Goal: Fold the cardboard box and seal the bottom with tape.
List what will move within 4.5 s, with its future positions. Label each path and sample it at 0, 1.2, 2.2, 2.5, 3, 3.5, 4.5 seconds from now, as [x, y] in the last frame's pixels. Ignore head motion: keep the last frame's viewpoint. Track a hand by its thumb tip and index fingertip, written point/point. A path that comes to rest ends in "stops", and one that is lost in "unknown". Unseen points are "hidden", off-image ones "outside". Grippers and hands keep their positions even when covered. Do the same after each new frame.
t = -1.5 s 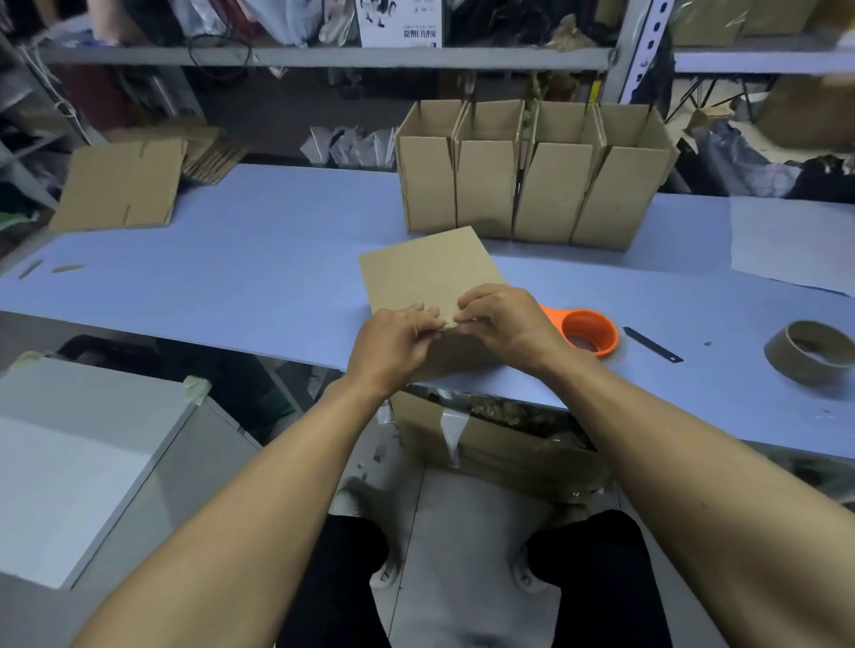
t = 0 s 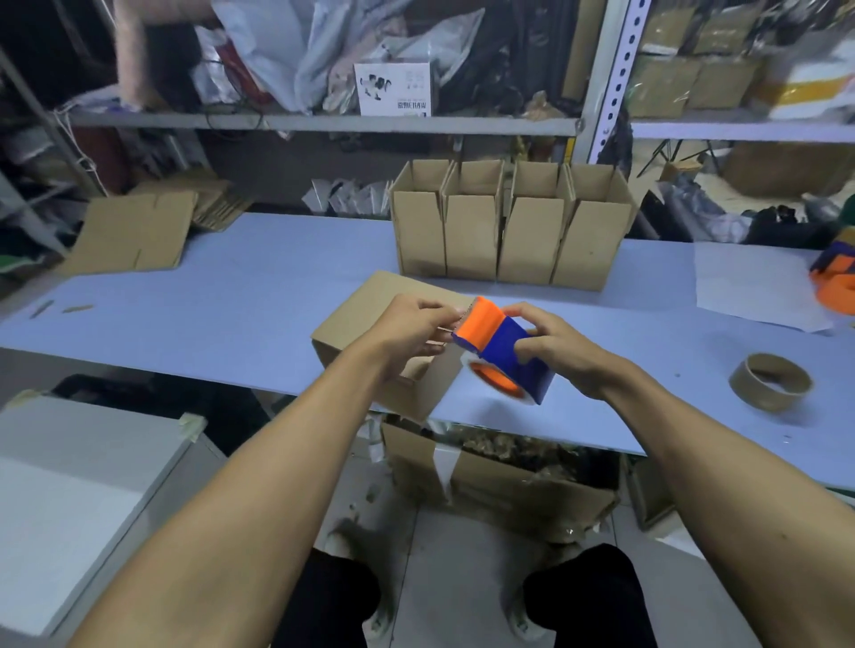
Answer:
orange and blue tape dispenser: [504, 350] [505, 333] [523, 361] [514, 364] [513, 361] [508, 361] [515, 368]
left hand: [462, 310]/[462, 321] [453, 306]/[460, 311] [432, 308]/[430, 320] [427, 311]/[422, 319] [422, 318]/[406, 308] [458, 338]/[442, 294] [434, 348]/[447, 314]
right hand: [522, 357]/[491, 326] [477, 320]/[488, 295] [493, 347]/[516, 326] [482, 351]/[503, 324] [484, 350]/[504, 308] [477, 352]/[491, 316] [483, 357]/[499, 324]

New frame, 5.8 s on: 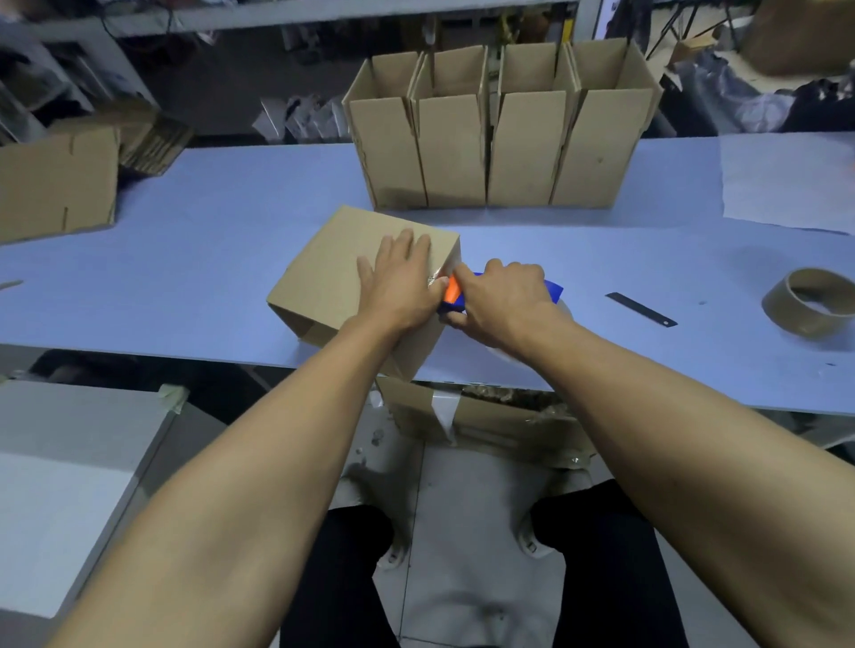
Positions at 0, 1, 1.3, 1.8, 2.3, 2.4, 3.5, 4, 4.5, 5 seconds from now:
brown cardboard box: [366, 287] [357, 290] [353, 300] [353, 300] [353, 300] [353, 300] [359, 291] stops
orange and blue tape dispenser: [497, 302] [526, 297] [479, 282] [462, 281] [495, 307] [500, 305] [489, 299] [500, 309] [530, 321] [494, 310]
left hand: [441, 276]/[422, 240] [441, 257]/[406, 233] [437, 218]/[448, 254] [411, 250]/[421, 271] [397, 250]/[388, 278] [392, 248]/[387, 273] [389, 250]/[369, 232] [415, 312]/[427, 250] [411, 311]/[429, 252] [432, 306]/[427, 259]
right hand: [442, 308]/[472, 272] [484, 290]/[506, 234] [449, 285]/[467, 210] [432, 278]/[449, 200] [457, 307]/[470, 241] [463, 307]/[475, 240] [448, 303]/[459, 246] [461, 309]/[463, 241] [484, 315]/[487, 259] [444, 310]/[466, 284]

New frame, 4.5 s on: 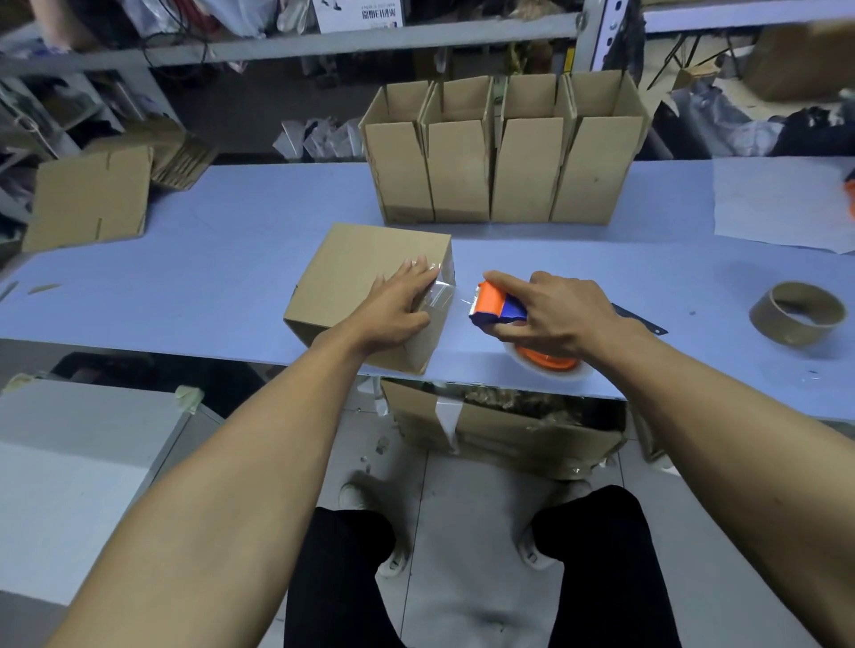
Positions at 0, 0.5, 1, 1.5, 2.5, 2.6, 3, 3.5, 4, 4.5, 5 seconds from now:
brown cardboard box: [373, 294] [372, 291] [370, 290] [368, 286] [383, 275] [385, 276] [391, 277] [396, 280] [401, 274] stops
orange and blue tape dispenser: [524, 321] [493, 315] [489, 326] [508, 316] [558, 313] stops
left hand: [417, 314]/[434, 261] [436, 309]/[433, 268] [428, 302]/[425, 253] [417, 290]/[424, 261] [392, 324]/[391, 303] [394, 317]/[396, 303] [388, 320]/[394, 309] [387, 324]/[394, 308] [396, 326]/[396, 275] [390, 321]/[397, 277] [380, 324]/[388, 277]
right hand: [484, 317]/[488, 268] [447, 315]/[468, 292] [440, 321]/[460, 304] [466, 309]/[485, 287] [408, 312]/[418, 309] [408, 309]/[416, 310] [417, 306]/[425, 315] [426, 311]/[429, 319] [423, 319]/[423, 278] [414, 320]/[415, 281] [413, 310]/[417, 275]

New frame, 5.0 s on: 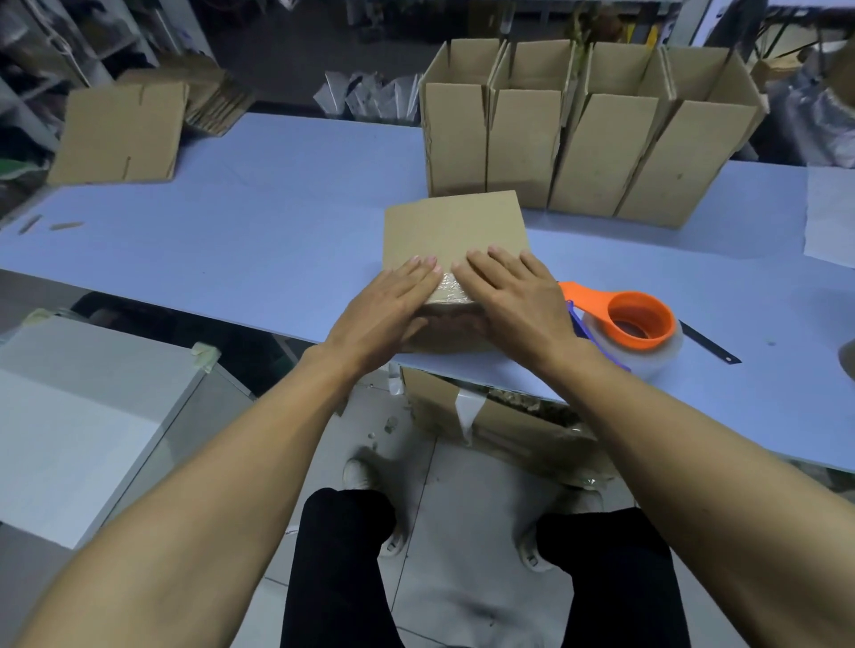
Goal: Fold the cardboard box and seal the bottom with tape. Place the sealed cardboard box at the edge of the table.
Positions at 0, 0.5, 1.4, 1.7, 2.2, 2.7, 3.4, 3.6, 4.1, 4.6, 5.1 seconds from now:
brown cardboard box: [454, 263] [460, 260] [448, 251] [474, 224] [479, 221] [462, 272] [430, 247] [401, 221] [358, 154] [336, 124] [366, 112]
left hand: [421, 313]/[437, 262] [454, 298]/[460, 293] [465, 174]/[471, 183] [407, 94]/[415, 111] [391, 224]/[394, 211] [388, 298]/[393, 293] [362, 287]/[367, 277] [339, 261]/[345, 252] [312, 190]/[314, 179] [298, 155]/[297, 145] [328, 146]/[319, 127]
right hand: [460, 302]/[469, 263] [469, 297]/[468, 287] [483, 318]/[484, 199] [513, 250]/[567, 165] [524, 247]/[526, 237] [502, 310]/[511, 284] [484, 289]/[482, 272] [455, 260]/[451, 245] [401, 183]/[404, 161] [379, 147]/[384, 133] [403, 135]/[412, 129]

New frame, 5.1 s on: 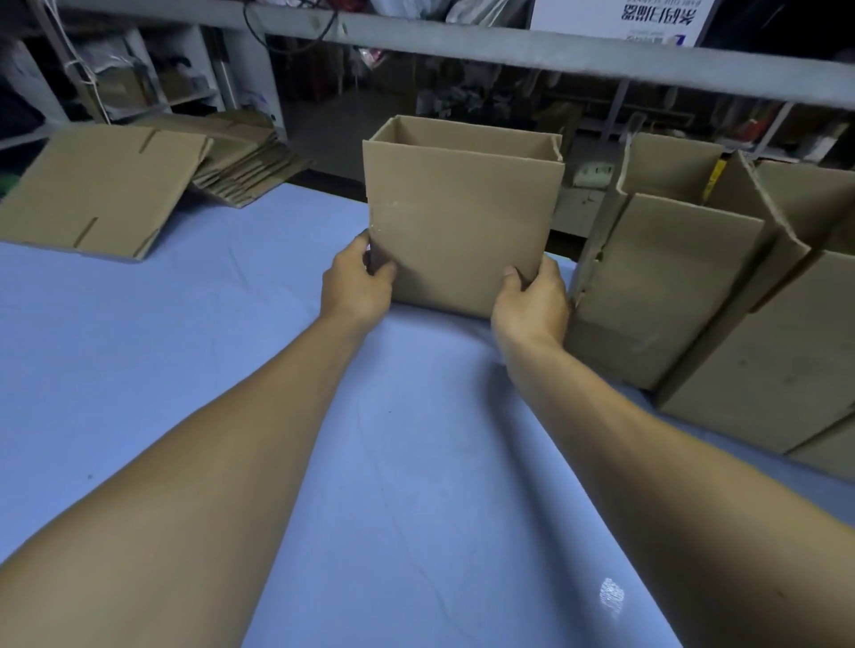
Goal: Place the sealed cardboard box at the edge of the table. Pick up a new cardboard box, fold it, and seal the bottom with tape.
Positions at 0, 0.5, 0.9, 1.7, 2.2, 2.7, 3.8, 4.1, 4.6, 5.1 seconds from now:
brown cardboard box: [661, 267] [661, 267] [661, 267] [700, 267] outside hidden hidden hidden hidden hidden
left hand: [388, 261]/[379, 229] [402, 285]/[362, 242] [531, 352]/[527, 313] [600, 331]/[602, 300] [726, 595]/[739, 465] outside outside outside outside unknown
right hand: [516, 266]/[528, 257] [507, 327]/[535, 285] [676, 413]/[681, 363] [660, 346]/[671, 314] outside outside outside outside outside unknown

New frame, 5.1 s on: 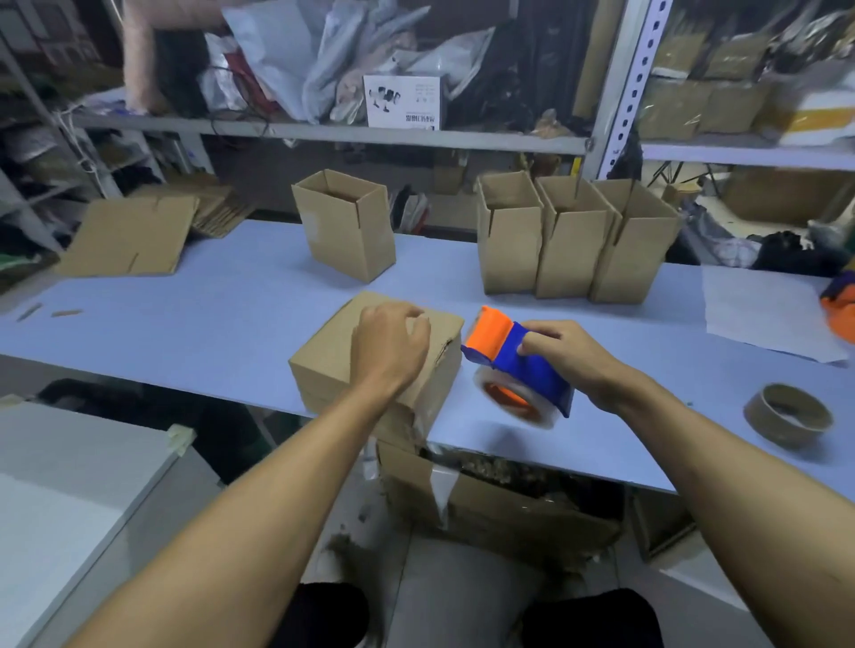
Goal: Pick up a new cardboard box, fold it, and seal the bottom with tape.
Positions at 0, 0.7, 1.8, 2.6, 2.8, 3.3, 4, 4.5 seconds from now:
orange and blue tape dispenser: [516, 365] [527, 353] [512, 336] [513, 380] [512, 379] [506, 375] [533, 381] [534, 388]
brown cardboard box: [377, 363] [412, 370] [412, 370] [412, 370] [412, 370] [412, 370] [406, 358] [401, 356]
left hand: [421, 314]/[423, 321] [471, 310]/[475, 316] [487, 271]/[484, 286] [435, 310]/[432, 324] [434, 313]/[432, 325] [432, 317]/[429, 326] [402, 308]/[400, 318] [411, 325]/[386, 325]
right hand: [522, 348]/[518, 358] [535, 326]/[533, 340] [502, 306]/[517, 294] [483, 388]/[493, 318] [505, 385]/[499, 315] [473, 362]/[486, 324] [507, 372]/[504, 335] [502, 382]/[505, 352]

